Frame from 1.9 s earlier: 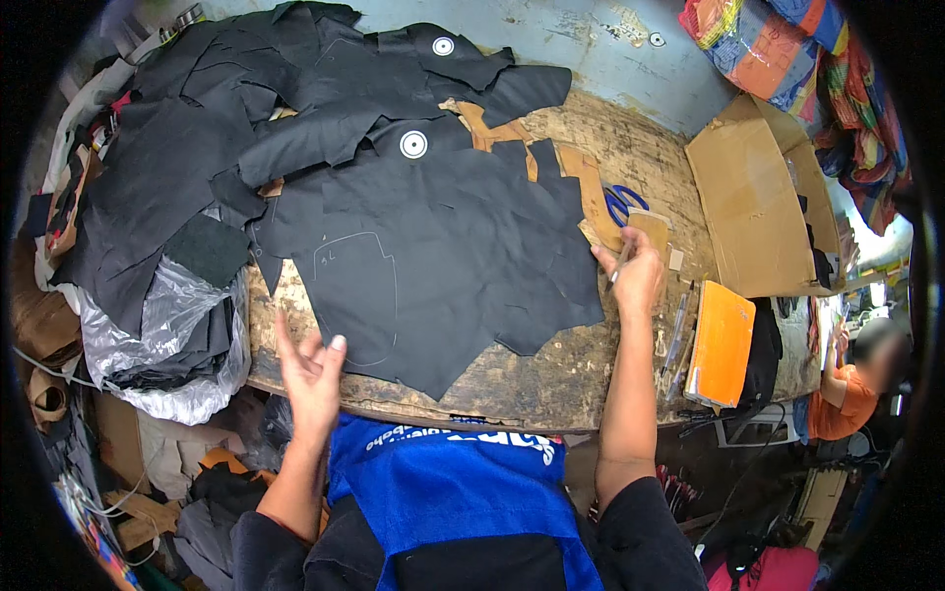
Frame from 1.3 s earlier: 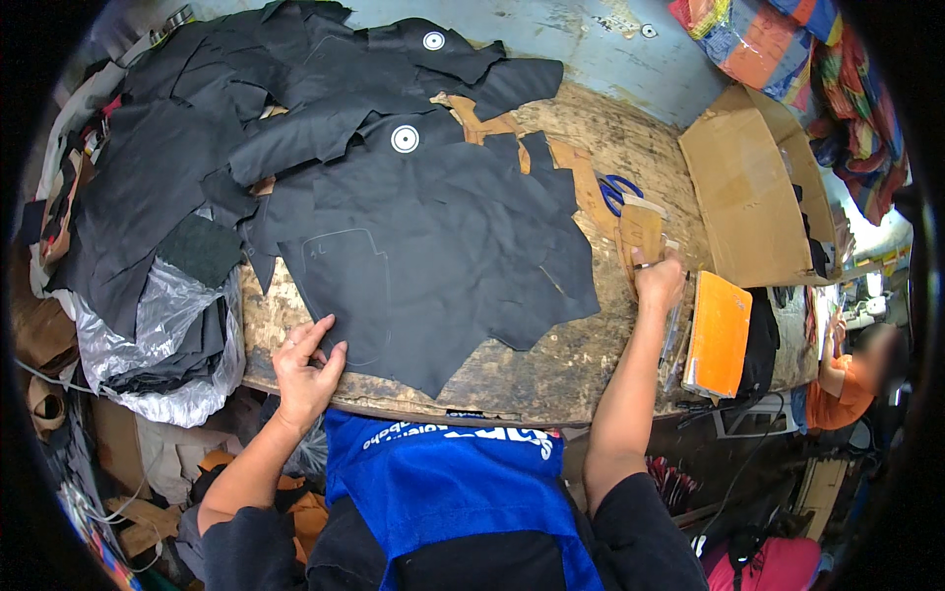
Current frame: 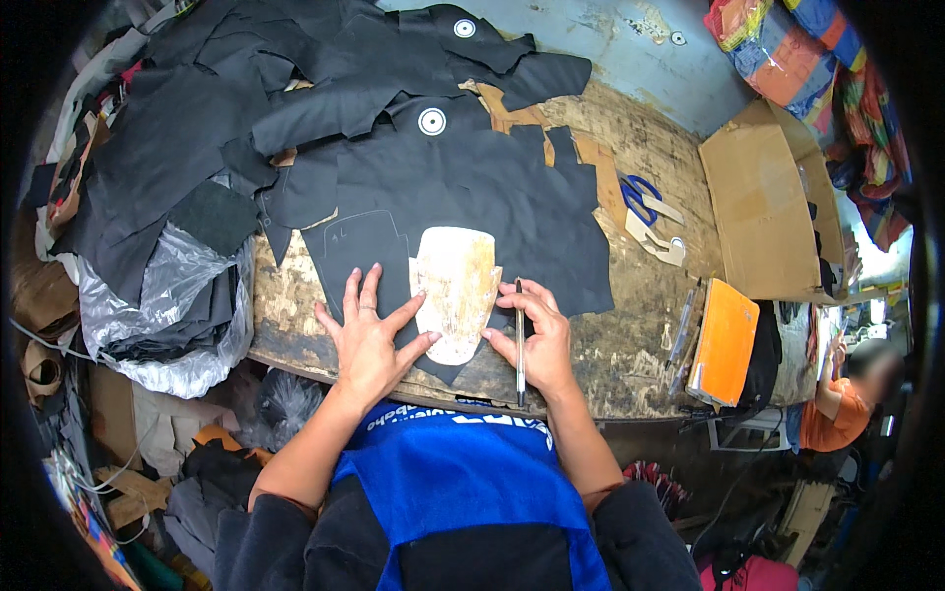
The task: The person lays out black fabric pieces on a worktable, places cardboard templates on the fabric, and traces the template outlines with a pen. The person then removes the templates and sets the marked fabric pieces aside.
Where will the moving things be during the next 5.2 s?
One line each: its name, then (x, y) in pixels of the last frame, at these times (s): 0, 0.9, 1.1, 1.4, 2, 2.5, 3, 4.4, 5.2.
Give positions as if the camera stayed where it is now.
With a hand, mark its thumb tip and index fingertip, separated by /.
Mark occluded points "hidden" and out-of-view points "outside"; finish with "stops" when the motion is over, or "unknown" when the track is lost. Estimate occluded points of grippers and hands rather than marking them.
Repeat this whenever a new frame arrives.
marking pen: (520, 343) (513, 341) (512, 340) (514, 341) (515, 338) (511, 281) (448, 252) (438, 292) (449, 206)
wide rounded cardboard template: (455, 293) (456, 291) (454, 290) (455, 290) (464, 282) (459, 269) (444, 279) (462, 265) (438, 277)
left hand: (433, 342)/(415, 300) (435, 338)/(417, 298) (436, 338)/(416, 298) (436, 338)/(418, 296) (441, 320)/(462, 282) (488, 350)/(491, 311) (489, 349)/(491, 314) (492, 357)/(500, 322) (471, 326)/(473, 294)
right hand: (486, 334)/(502, 303) (480, 340)/(494, 308) (482, 340)/(494, 306) (483, 338)/(496, 305) (484, 337)/(496, 301) (466, 309)/(469, 303) (430, 296)/(440, 291) (428, 333)/(431, 326) (429, 231)/(434, 227)

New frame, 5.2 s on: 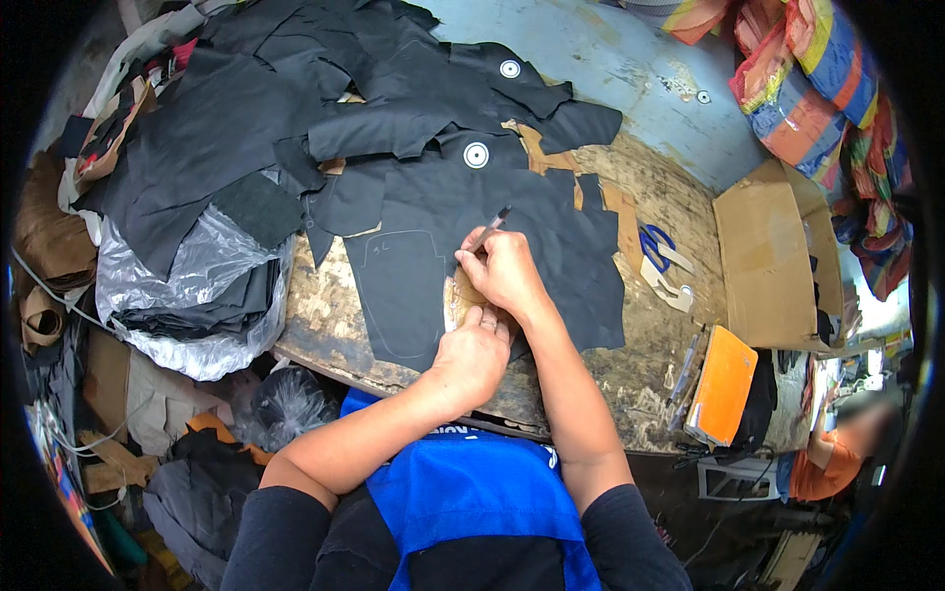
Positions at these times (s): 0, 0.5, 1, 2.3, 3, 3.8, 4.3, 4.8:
marking pen: (486, 235) (533, 235) (556, 296) (575, 315) (557, 286) (498, 272) (427, 243) (533, 247)
wide rounded cardboard template: (467, 300) (482, 294) (486, 302) (487, 320) (394, 320) (403, 345) (406, 346) (400, 338)
left hand: (492, 349)/(497, 319) (480, 346)/(498, 299) (481, 350)/(501, 299) (474, 349)/(499, 304) (394, 364)/(372, 286) (402, 378)/(394, 321) (412, 373)/(400, 326) (396, 357)/(383, 297)
right hand: (465, 256)/(469, 253) (505, 247)/(511, 247) (529, 291)/(533, 294) (530, 316)/(530, 319) (525, 274)/(527, 276) (455, 265)/(455, 263) (392, 246)/(396, 248) (502, 228)/(494, 223)

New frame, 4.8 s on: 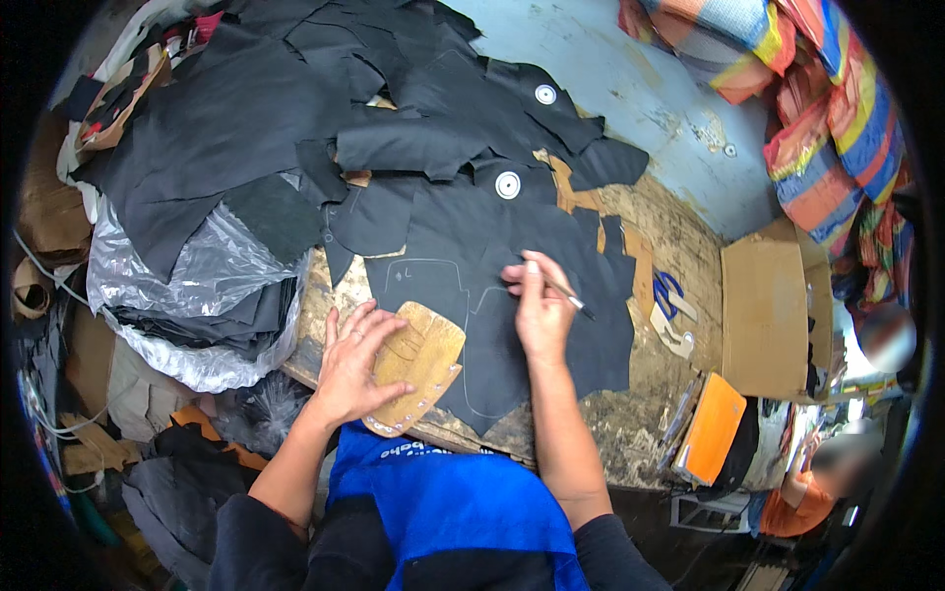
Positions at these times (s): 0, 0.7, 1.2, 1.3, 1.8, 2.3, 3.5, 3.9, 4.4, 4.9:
marking pen: (557, 288) (649, 409) (590, 358) (602, 353) (574, 340) (634, 344) (704, 361) (591, 374) (647, 418) (713, 470)
wide rounded cardboard template: (415, 368) (613, 357) (662, 378) (662, 378) (662, 378) (662, 378) (662, 378) (662, 378) (669, 371) (716, 428)
black fabric piece with two rounded outlines: (495, 340) (495, 340) (490, 346) (490, 349) (448, 351) (493, 323) (543, 337) (441, 358) (437, 358) (421, 358)
left hand: (408, 384)/(399, 323) (408, 344)/(383, 290) (404, 310)/(374, 261) (398, 319)/(389, 290) (338, 313)/(343, 296) (334, 297)/(332, 269) (315, 250)/(331, 216) (323, 289)/(326, 276) (320, 301)/(315, 279) (317, 299)/(295, 282)
right hand: (528, 266)/(520, 258) (624, 383)/(642, 363) (570, 350)/(609, 334) (578, 346)/(616, 330) (554, 330)/(585, 305) (626, 305)/(638, 310) (683, 316)/(706, 320) (589, 350)/(598, 351) (647, 411)/(660, 394) (713, 457)/(726, 450)

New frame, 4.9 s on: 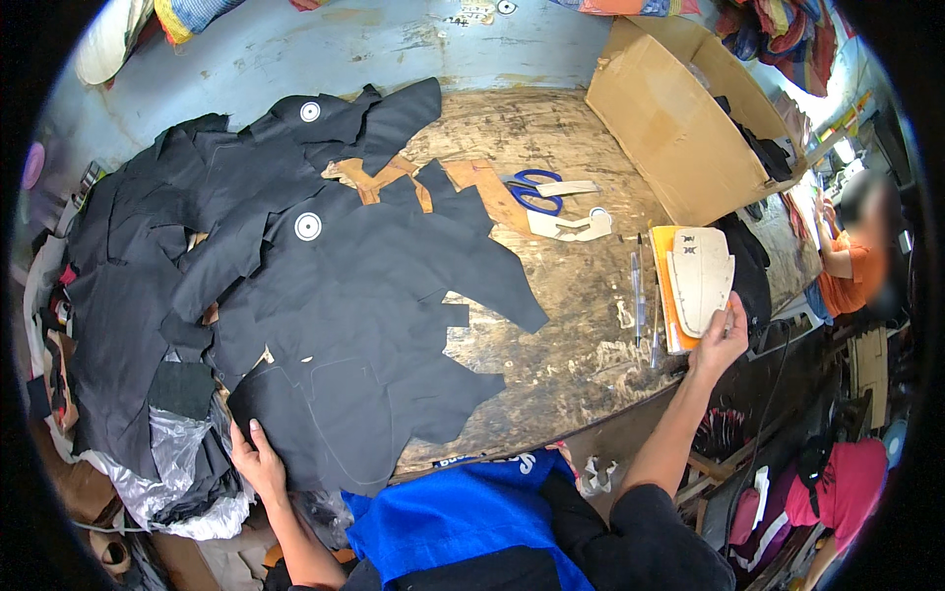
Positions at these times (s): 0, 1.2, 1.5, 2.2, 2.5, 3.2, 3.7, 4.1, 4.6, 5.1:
marking pen: (728, 322) (525, 231) (548, 205) (508, 240) (557, 202) (500, 239) (464, 329) (476, 246) (564, 257) (671, 240)
long curved cardboard template: (492, 194) (488, 183) (512, 174) (459, 208) (547, 160) (482, 210) (404, 313) (409, 229) (480, 181) (581, 198)
black fabric piece with two rounded outlines: (350, 414) (369, 406) (332, 315) stops
black fabric piece with curved edge: (325, 307) (325, 307) (325, 307) (283, 263) (230, 225) (382, 381) (361, 401) (350, 346) (333, 370) (373, 423)
black fabric piece with long tail: (470, 263) (470, 263) (470, 263) (442, 248) (467, 178) (451, 185) stops
left hand: (253, 421)/(237, 418) (266, 422)/(248, 407) (251, 417)/(232, 389) (245, 251)/(239, 245) (175, 207)/(176, 192) (293, 394)/(290, 375) (291, 424)/(273, 424) (273, 357)/(267, 360) (247, 383)/(245, 360) (272, 423)/(262, 388)
right hand: (718, 310)/(729, 293) (515, 215)/(524, 189) (532, 206)/(544, 177) (482, 249)/(495, 235) (542, 195)/(553, 188) (482, 234)/(497, 224) (445, 336)/(463, 325) (444, 252)/(452, 234) (498, 218)/(505, 172) (582, 216)/(580, 159)

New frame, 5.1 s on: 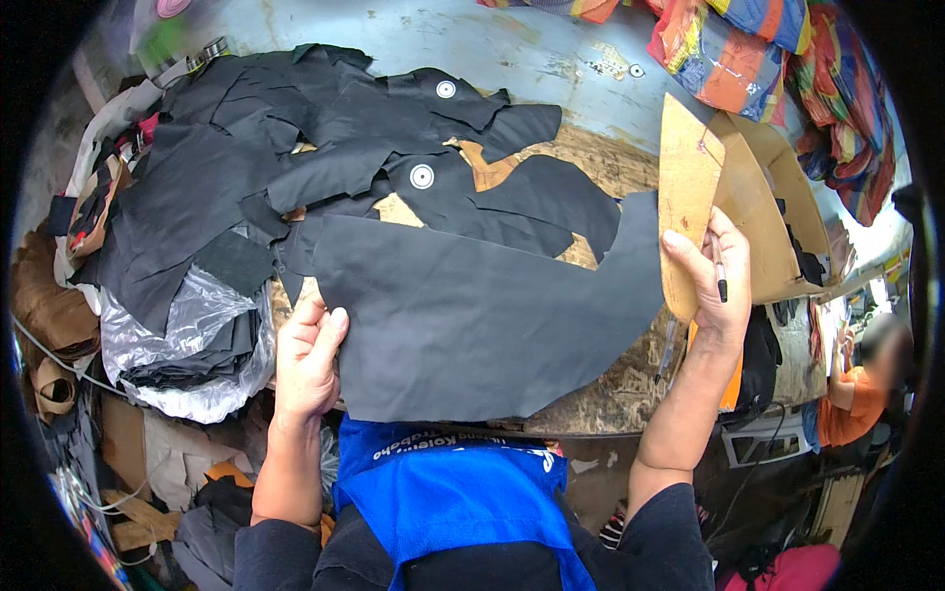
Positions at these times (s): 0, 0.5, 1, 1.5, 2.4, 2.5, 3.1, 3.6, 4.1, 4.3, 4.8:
marking pen: (719, 273) (663, 271) (517, 338) (552, 382) (473, 365) (445, 363) (441, 340) (516, 358) (535, 367) (537, 370) (575, 381)
long curved cardboard template: (685, 204) (645, 225) (467, 354) (457, 376) (445, 382) (424, 382) (424, 382) (450, 383) (453, 386) stops
black fabric piece with curved edge: (472, 325) (478, 339) (453, 323) stops
left hand: (343, 312)/(346, 280) (367, 332)/(366, 303) (481, 435)/(483, 415) (496, 459)/(488, 404) (490, 463)/(480, 409) (488, 463)/(481, 411) (480, 454)/(486, 412) (474, 453)/(474, 410) (467, 442)/(473, 413) (466, 443)/(473, 413) (482, 437)/(479, 400)
right hand: (665, 236)/(673, 200) (627, 249)/(631, 230) (498, 374)/(486, 328) (520, 396)/(527, 369) (433, 369)/(427, 363) (411, 376)/(412, 378) (417, 347)/(424, 349) (490, 362)/(495, 364) (511, 360)/(512, 364) (512, 359)/(514, 359) (542, 371)/(544, 374)

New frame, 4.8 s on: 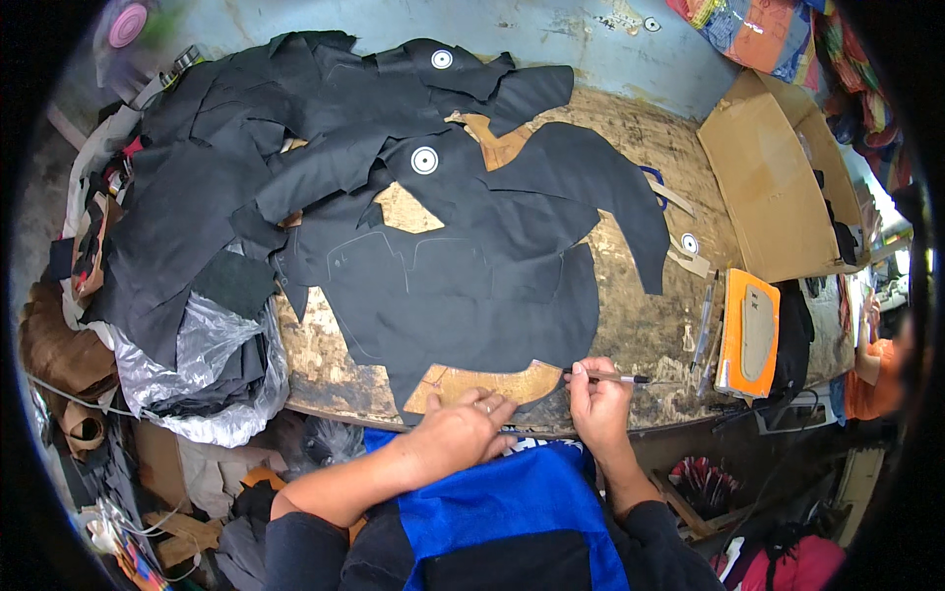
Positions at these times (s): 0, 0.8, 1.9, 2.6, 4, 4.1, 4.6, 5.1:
marking pen: (607, 375) (434, 423) (495, 352) (493, 365) (608, 318) (610, 317) (469, 303) (440, 281)
long curved cardboard template: (484, 386) (491, 384) (455, 383) (462, 383) (466, 331) (465, 329) (441, 321) (431, 328)
left hand: (511, 441)/(506, 400) (525, 329)/(512, 346) (530, 452)/(514, 394) (534, 454)/(512, 394) (505, 397)/(494, 350) (506, 397)/(494, 350) stops
right hand: (572, 367)/(574, 369) (423, 424)/(425, 417) (465, 372)/(464, 368) (467, 367)/(470, 364) (579, 302)/(575, 292) (578, 301)/(574, 291) (435, 317)/(437, 313) (412, 298)/(418, 295)

